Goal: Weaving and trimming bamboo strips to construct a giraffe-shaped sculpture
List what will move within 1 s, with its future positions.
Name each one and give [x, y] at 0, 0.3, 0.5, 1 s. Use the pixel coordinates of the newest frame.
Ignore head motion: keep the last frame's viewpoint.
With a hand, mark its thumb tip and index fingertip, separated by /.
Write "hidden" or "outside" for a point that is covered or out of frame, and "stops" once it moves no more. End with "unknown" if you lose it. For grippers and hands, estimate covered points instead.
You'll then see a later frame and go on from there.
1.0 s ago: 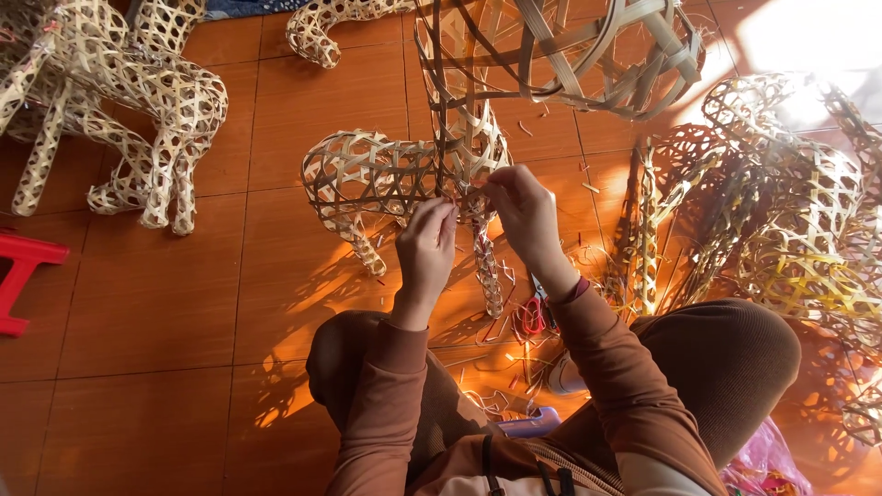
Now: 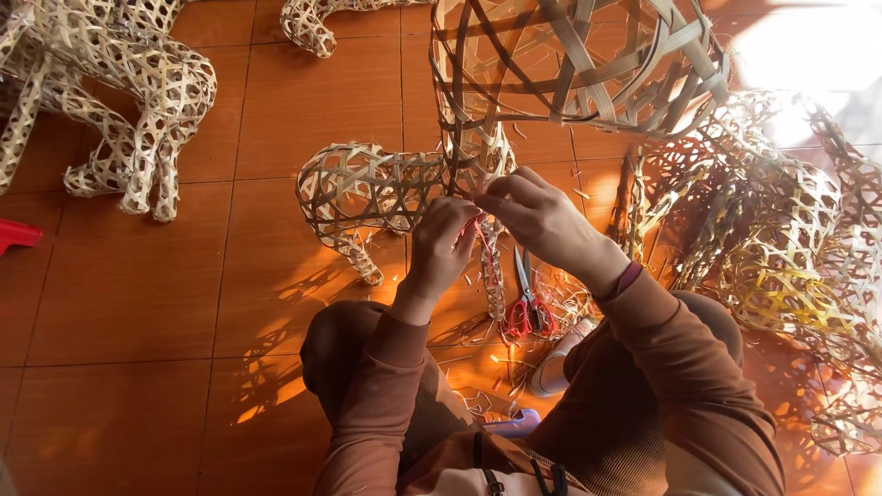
right hand: [492, 195]/[476, 198] [481, 221]/[482, 223] [480, 212]/[474, 205] [483, 205]/[481, 201]

